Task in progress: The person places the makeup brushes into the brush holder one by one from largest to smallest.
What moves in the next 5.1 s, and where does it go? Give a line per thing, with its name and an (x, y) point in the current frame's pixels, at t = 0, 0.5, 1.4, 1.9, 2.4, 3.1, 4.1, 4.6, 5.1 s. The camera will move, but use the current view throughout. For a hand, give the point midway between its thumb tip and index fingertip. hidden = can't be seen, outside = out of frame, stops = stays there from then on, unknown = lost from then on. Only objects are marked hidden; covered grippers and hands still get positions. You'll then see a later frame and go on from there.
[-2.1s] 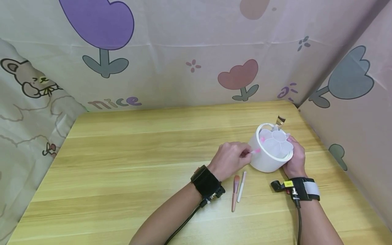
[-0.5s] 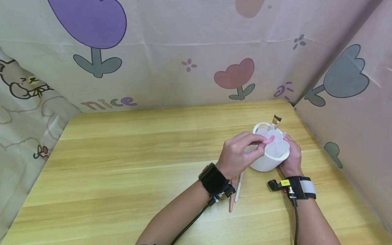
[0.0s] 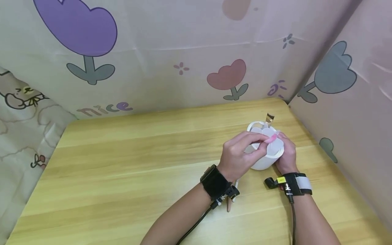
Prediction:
makeup brush with bright pink bristles: (271, 140) (274, 149) (269, 152) stops
left hand: (271, 142) (278, 151) (270, 150) (263, 149) (259, 150) (258, 150) (253, 159) (248, 165) (237, 175)

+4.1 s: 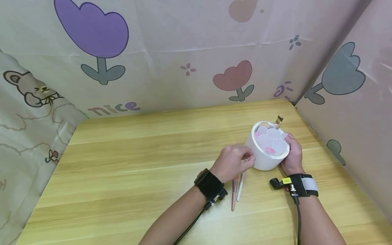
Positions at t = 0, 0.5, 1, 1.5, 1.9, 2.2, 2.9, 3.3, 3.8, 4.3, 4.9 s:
rose-handled makeup brush with orange bristles: (234, 193) (234, 193) (234, 193) (234, 193) (235, 194) (235, 194) (235, 197) (232, 191) (232, 186) (241, 173) (244, 167)
left hand: (258, 158) (253, 165) (242, 174) (237, 178) (240, 179) (240, 180) (240, 186) (238, 182) (238, 182) (242, 177) (242, 174)

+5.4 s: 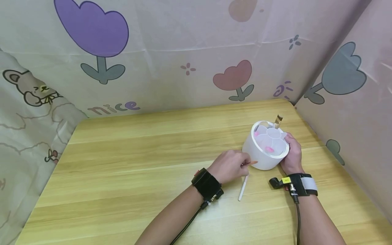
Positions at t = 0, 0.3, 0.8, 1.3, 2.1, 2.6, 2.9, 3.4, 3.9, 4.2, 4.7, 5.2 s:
rose-handled makeup brush with orange bristles: (249, 164) (250, 164) (252, 163) (253, 163) (254, 163) (254, 164) (254, 163) (255, 163) (256, 161) (256, 157) (258, 151) (258, 139)
left hand: (250, 170) (253, 169) (255, 166) (256, 167) (257, 168) (257, 168) (257, 169) (258, 168) (258, 165) (261, 160) (261, 154) (262, 145)

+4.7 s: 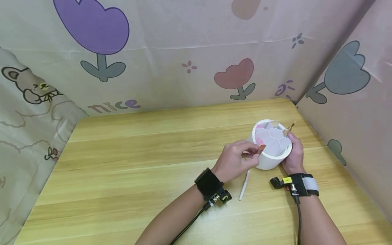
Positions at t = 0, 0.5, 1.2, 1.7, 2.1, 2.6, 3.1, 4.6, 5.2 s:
rose-handled makeup brush with orange bristles: (260, 151) (261, 140) (264, 141) (268, 147) (270, 148) (270, 150) (268, 149) (268, 152) (268, 152)
left hand: (263, 154) (264, 146) (269, 145) (275, 148) (275, 150) (275, 151) (273, 150) (265, 153) (263, 158)

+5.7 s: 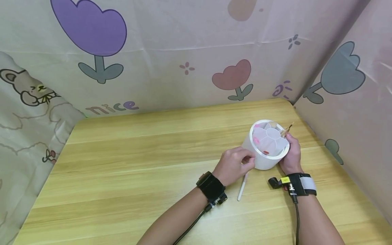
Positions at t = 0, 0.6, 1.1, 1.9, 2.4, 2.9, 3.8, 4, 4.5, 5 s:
thin white makeup brush: (243, 186) (243, 186) (243, 186) (242, 188) (243, 189) (249, 194) (245, 193) (241, 191) (248, 178) (248, 176)
left hand: (258, 161) (256, 168) (256, 177) (253, 183) (251, 183) (251, 187) (249, 186) (249, 186) (248, 184) (245, 183)

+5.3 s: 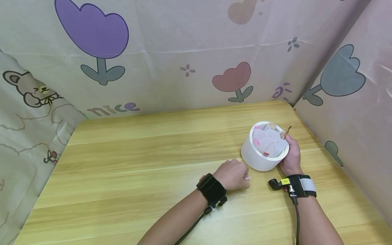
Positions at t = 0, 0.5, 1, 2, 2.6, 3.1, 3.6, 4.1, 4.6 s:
thin white makeup brush: (248, 178) (249, 176) (251, 174) (253, 171) (254, 170) stops
left hand: (245, 184) (247, 182) (253, 179) (257, 175) stops

